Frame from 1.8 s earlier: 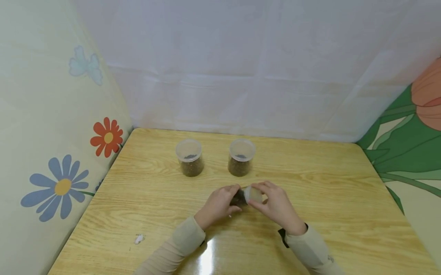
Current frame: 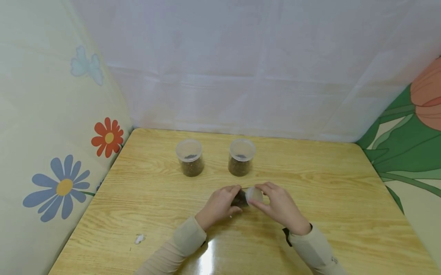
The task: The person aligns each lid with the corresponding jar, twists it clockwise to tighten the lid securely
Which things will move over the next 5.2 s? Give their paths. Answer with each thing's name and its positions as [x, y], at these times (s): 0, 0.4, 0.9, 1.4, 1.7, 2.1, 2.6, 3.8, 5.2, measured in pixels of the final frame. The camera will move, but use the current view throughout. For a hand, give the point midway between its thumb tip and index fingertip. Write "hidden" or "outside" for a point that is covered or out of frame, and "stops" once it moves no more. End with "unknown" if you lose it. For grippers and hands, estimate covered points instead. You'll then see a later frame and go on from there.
small translucent plastic lid: [255, 197] [254, 197] [254, 198] [253, 197] [253, 197] [253, 197] [252, 197] [252, 195] [252, 189]
right hand: [254, 196] [253, 198] [253, 199] [253, 198] [253, 201] [254, 200] [252, 200] [252, 198] [291, 208]

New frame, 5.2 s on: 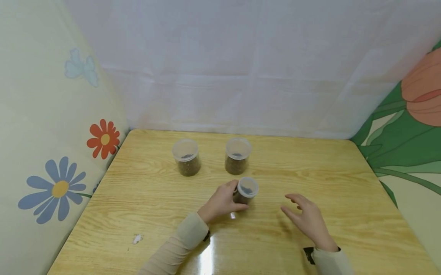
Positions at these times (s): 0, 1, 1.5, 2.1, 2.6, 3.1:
small clear jar with dark contents: [243, 194] [269, 184] [279, 176] [280, 164] [281, 161] [279, 158]
small translucent plastic lid: [248, 186] [275, 178] [284, 171] [285, 158] [284, 154] [282, 151]
left hand: [248, 197] [273, 186] [282, 178] [284, 167] [284, 164] [282, 159]
right hand: [287, 204] [298, 204] [298, 205] stops

